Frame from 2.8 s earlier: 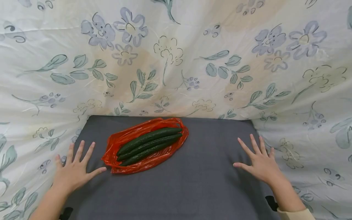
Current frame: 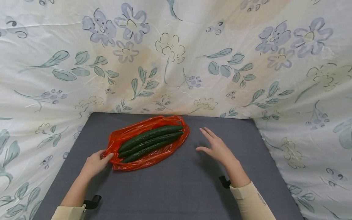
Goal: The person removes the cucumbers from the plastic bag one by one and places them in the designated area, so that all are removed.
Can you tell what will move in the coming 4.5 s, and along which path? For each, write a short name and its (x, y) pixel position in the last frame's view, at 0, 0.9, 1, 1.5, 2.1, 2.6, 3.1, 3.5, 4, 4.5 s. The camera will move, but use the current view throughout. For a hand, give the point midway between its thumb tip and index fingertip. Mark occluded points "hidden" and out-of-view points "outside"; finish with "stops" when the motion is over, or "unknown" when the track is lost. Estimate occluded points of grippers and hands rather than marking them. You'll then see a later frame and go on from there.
dark green cucumber: (150, 134) (150, 134) (150, 134) (150, 134) (150, 134) (150, 134) (150, 135) (150, 135) (152, 134) (158, 132)
right hand: (200, 139) (188, 137) (187, 136) (179, 133) (170, 131) (164, 130) (161, 131) (161, 131) (163, 130) (169, 128)

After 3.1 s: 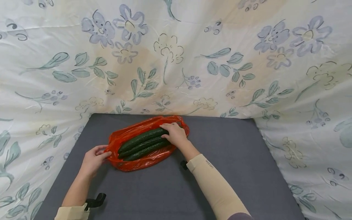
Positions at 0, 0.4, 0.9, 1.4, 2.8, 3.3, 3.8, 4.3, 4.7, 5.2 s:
dark green cucumber: (150, 135) (149, 135) (151, 134) (157, 132) (183, 123) (189, 122) (196, 121) (203, 122) (209, 122) (217, 123)
right hand: (161, 131) (161, 131) (162, 131) (169, 128) (195, 123) (201, 122) (210, 121) (216, 123) (221, 123) (229, 124)

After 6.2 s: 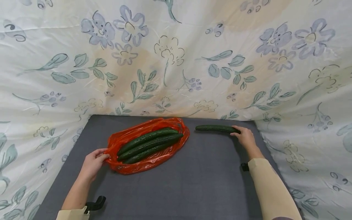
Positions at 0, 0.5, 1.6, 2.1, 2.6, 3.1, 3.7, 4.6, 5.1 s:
right hand: (233, 130) (234, 131) (227, 124) (222, 121) (216, 124) (208, 125) (199, 125) (185, 130) (178, 132)

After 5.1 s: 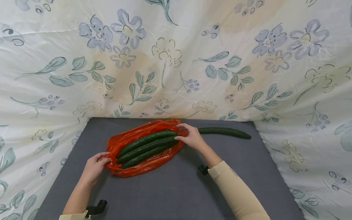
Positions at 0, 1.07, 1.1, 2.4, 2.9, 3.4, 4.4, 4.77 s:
dark green cucumber: (149, 146) (149, 146) (149, 146) (149, 146) (149, 146) (153, 141) (168, 135) (174, 134)
right hand: (176, 133) (164, 140) (164, 141) (160, 143) (160, 143) (164, 139) (181, 133) (187, 133)

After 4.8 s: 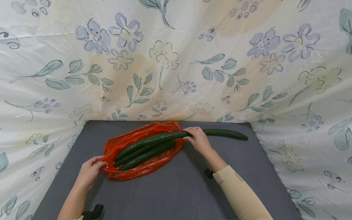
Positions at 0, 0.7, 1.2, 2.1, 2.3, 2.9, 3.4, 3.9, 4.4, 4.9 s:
dark green cucumber: (172, 136) (183, 133) (190, 133) (203, 134) (206, 134) (213, 136) (219, 137) (222, 138) stops
right hand: (184, 135) (194, 133) (202, 133) (216, 135) (218, 135) (225, 137) (230, 138) (233, 140) stops

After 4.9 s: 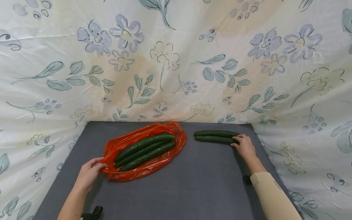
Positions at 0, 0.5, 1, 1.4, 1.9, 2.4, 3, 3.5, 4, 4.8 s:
right hand: (234, 142) (233, 142) (233, 142) (233, 142) (229, 140) (220, 135) (209, 132) (199, 130) (191, 130) (178, 131)

